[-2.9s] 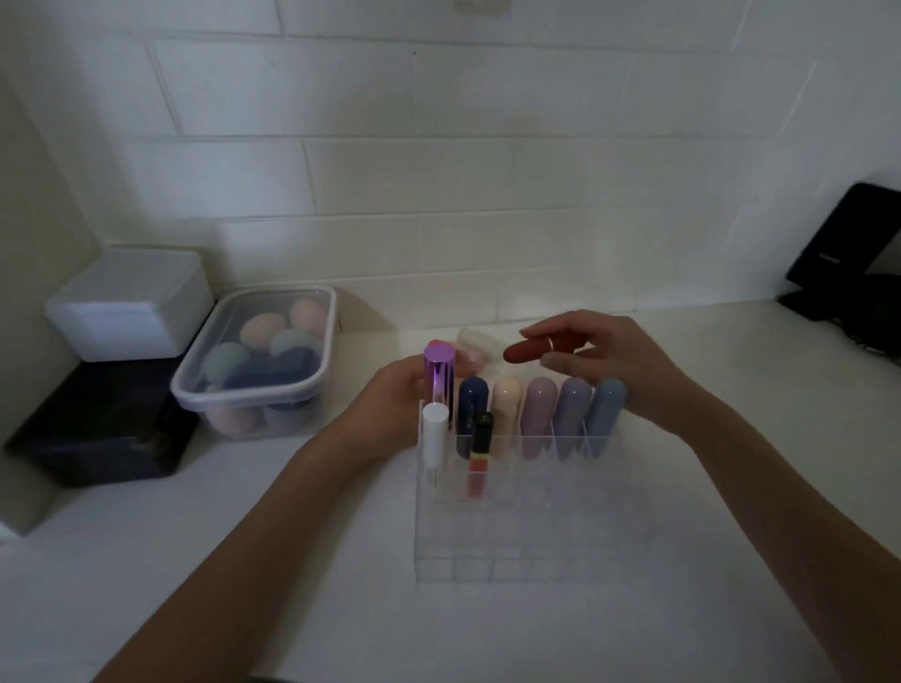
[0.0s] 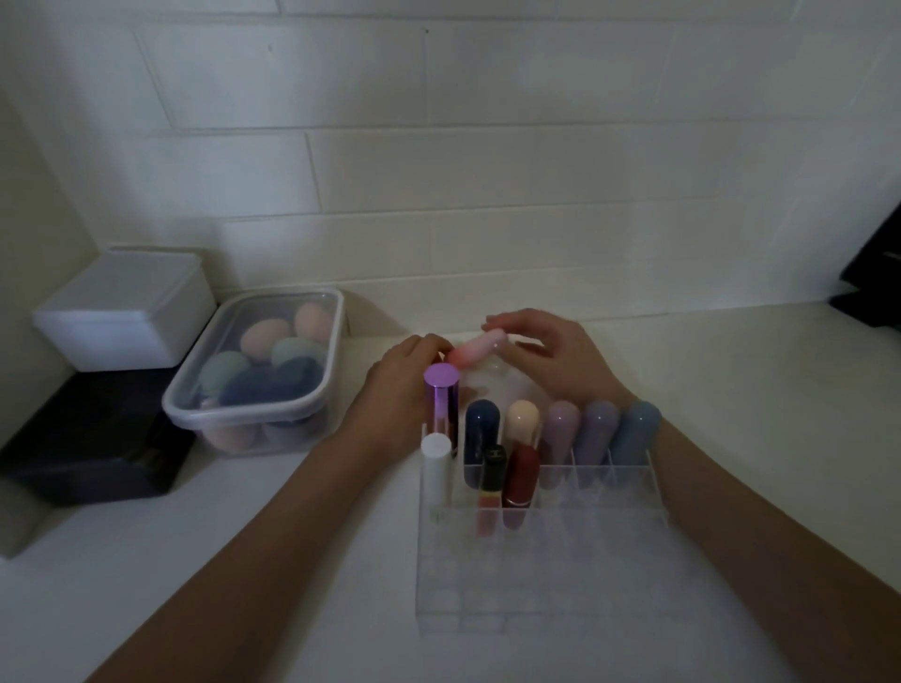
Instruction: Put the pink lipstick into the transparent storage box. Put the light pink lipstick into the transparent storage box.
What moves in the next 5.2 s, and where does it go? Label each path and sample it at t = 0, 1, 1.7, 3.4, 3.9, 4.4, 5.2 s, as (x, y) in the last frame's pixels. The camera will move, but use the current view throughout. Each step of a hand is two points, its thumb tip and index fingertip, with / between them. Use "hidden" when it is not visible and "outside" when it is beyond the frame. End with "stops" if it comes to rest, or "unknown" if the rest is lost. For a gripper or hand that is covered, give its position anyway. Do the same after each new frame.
pink lipstick: (476, 348) (611, 443) (577, 483) (569, 501) stops
light pink lipstick: hidden hidden hidden (628, 492) (608, 505) stops
left hand: (473, 386)/(454, 360) (431, 422)/(442, 420) (429, 414)/(434, 400) (459, 509)/(486, 481) (357, 400)/(384, 371) (468, 371)/(490, 333) unknown
right hand: (489, 336)/(483, 329) (623, 473)/(595, 408) (564, 496)/(569, 456) (605, 514)/(659, 467) (609, 479)/(621, 494) (674, 336)/(637, 353) (557, 409)/(531, 392)

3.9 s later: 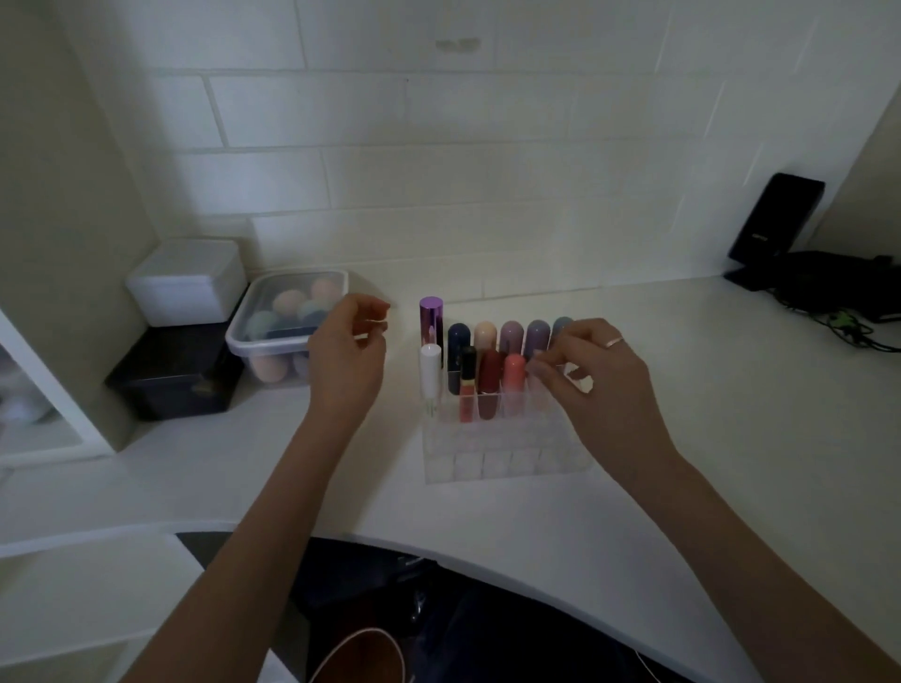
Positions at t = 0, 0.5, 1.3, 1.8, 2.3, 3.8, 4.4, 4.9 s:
off-white lipstick: hidden hidden hidden (600, 334) (596, 348) (560, 375) hidden hidden
left hand: (368, 331)/(386, 309) (446, 332)/(463, 302) unknown
right hand: (536, 359)/(544, 369) (582, 279)/(560, 293) (509, 339)/(490, 328) (600, 332)/(594, 318) (582, 339)/(593, 314) (566, 368)/(567, 365) (452, 351)/(441, 342) (454, 353)/(447, 349)

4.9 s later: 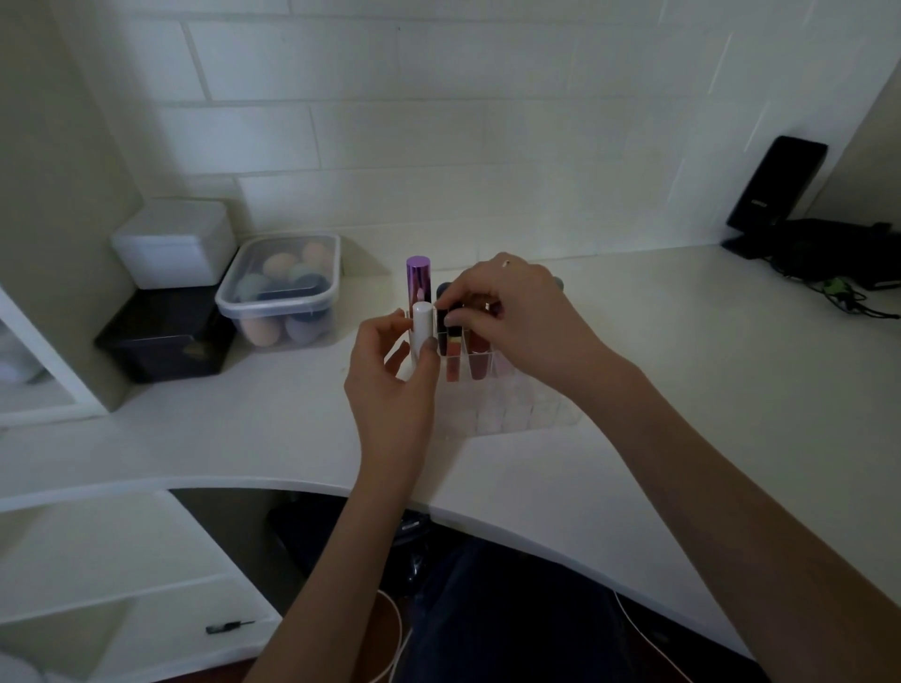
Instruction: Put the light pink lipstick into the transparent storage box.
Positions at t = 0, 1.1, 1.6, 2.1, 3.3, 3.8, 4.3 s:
dark red lipstick: (479, 351) (436, 292) (406, 240) (382, 233) stops
pink lipstick: hidden (460, 294) (428, 249) hidden hidden hidden (412, 244)
light pink lipstick: hidden (481, 293) (447, 249) hidden hidden hidden (430, 243)
off-white lipstick: hidden (502, 294) (463, 251) hidden hidden hidden (447, 243)
black-capped coral lip gloss: (453, 344) (411, 295) (394, 244) (374, 240) stops
transparent storage box: (496, 389) (453, 333) (425, 284) (416, 280) stops
left hand: (429, 325)/(416, 319) (421, 363)/(414, 320) (380, 289)/(372, 260) (384, 341)/(367, 297) (384, 335)/(370, 305) (387, 338)/(375, 303) (426, 300)/(395, 274)
right hand: (447, 313)/(439, 309) (510, 297)/(486, 303) (468, 249)/(457, 256) (400, 216)/(396, 207) (365, 226)/(371, 215) (362, 229)/(370, 210) (442, 251)/(454, 237)

